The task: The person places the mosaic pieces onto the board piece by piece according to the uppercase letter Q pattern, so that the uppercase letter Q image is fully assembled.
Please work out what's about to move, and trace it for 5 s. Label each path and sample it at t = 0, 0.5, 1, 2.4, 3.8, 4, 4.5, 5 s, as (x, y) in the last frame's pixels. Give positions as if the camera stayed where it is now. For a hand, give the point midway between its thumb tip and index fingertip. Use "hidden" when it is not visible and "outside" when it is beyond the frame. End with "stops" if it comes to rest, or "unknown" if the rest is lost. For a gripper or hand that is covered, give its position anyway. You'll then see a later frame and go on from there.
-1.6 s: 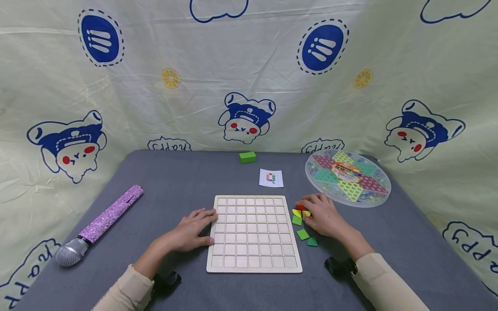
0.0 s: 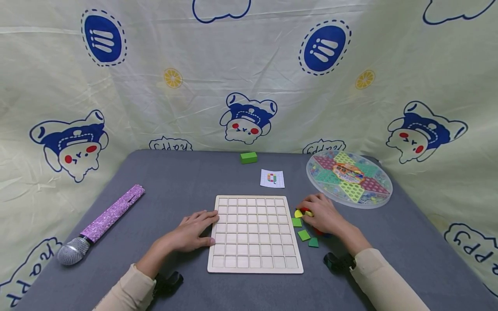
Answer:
yellow quarter-circle mosaic tile: (298, 213) (299, 215) (291, 213) (244, 208) stops
right hand: (308, 211) (309, 213) (301, 212) (256, 207) (254, 208) (254, 207) (262, 211) (287, 211)

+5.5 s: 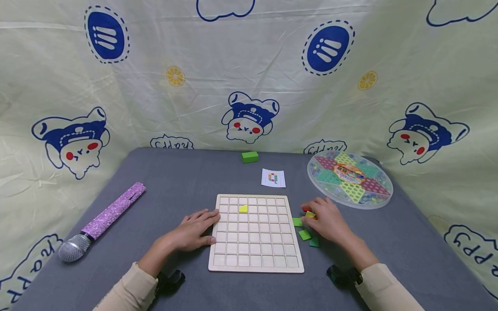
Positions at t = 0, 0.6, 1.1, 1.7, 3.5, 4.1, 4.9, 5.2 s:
red square mosaic tile: (306, 208) (306, 206) (307, 207) (308, 209) (253, 207) stops
right hand: (309, 212) (309, 206) (313, 206) (314, 208) (261, 207) stops

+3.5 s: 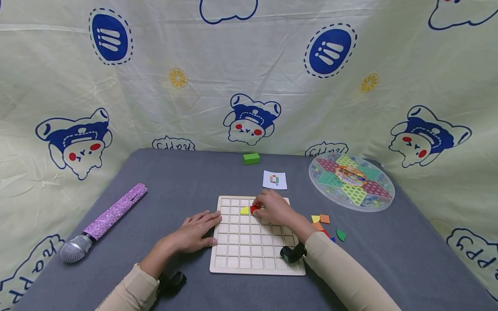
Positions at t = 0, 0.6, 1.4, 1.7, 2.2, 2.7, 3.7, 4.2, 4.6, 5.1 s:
right hand: (262, 209) (261, 210) (262, 211) (262, 211) (267, 210) (289, 210) (322, 220) (316, 217) stops

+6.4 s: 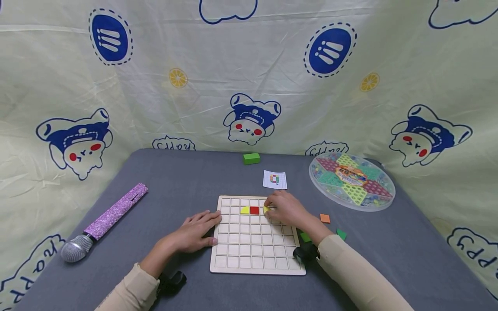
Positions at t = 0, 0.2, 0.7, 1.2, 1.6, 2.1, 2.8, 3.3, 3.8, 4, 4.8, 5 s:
right hand: (274, 209) (272, 209) (270, 210) (271, 210) (276, 209) (296, 217) (313, 235) (315, 238) (318, 239) (319, 238) (316, 236) (311, 233)

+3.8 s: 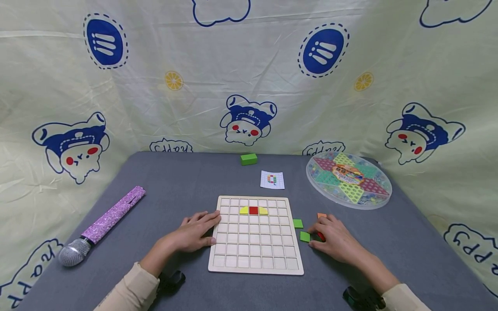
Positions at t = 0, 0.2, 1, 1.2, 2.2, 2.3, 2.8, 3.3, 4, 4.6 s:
light green square mosaic tile: (305, 237) (305, 237) (302, 235) (298, 233) (267, 220) stops
right hand: (316, 237) (316, 237) (313, 235) (308, 232) (279, 217) (278, 216) (276, 217) (275, 218) (289, 212) (306, 220)

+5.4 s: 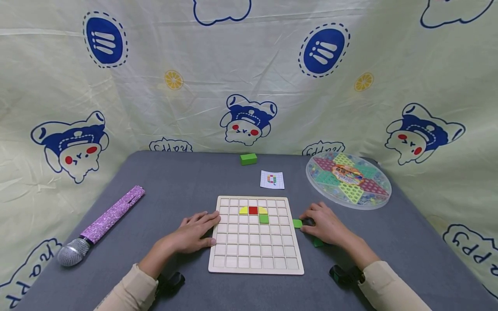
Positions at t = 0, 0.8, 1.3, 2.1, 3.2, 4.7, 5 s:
light green square mosaic tile: (297, 223) (297, 221) (282, 225) (266, 227) stops
right hand: (308, 223) (308, 221) (293, 224) (278, 226) (280, 225) (331, 216) (331, 216)

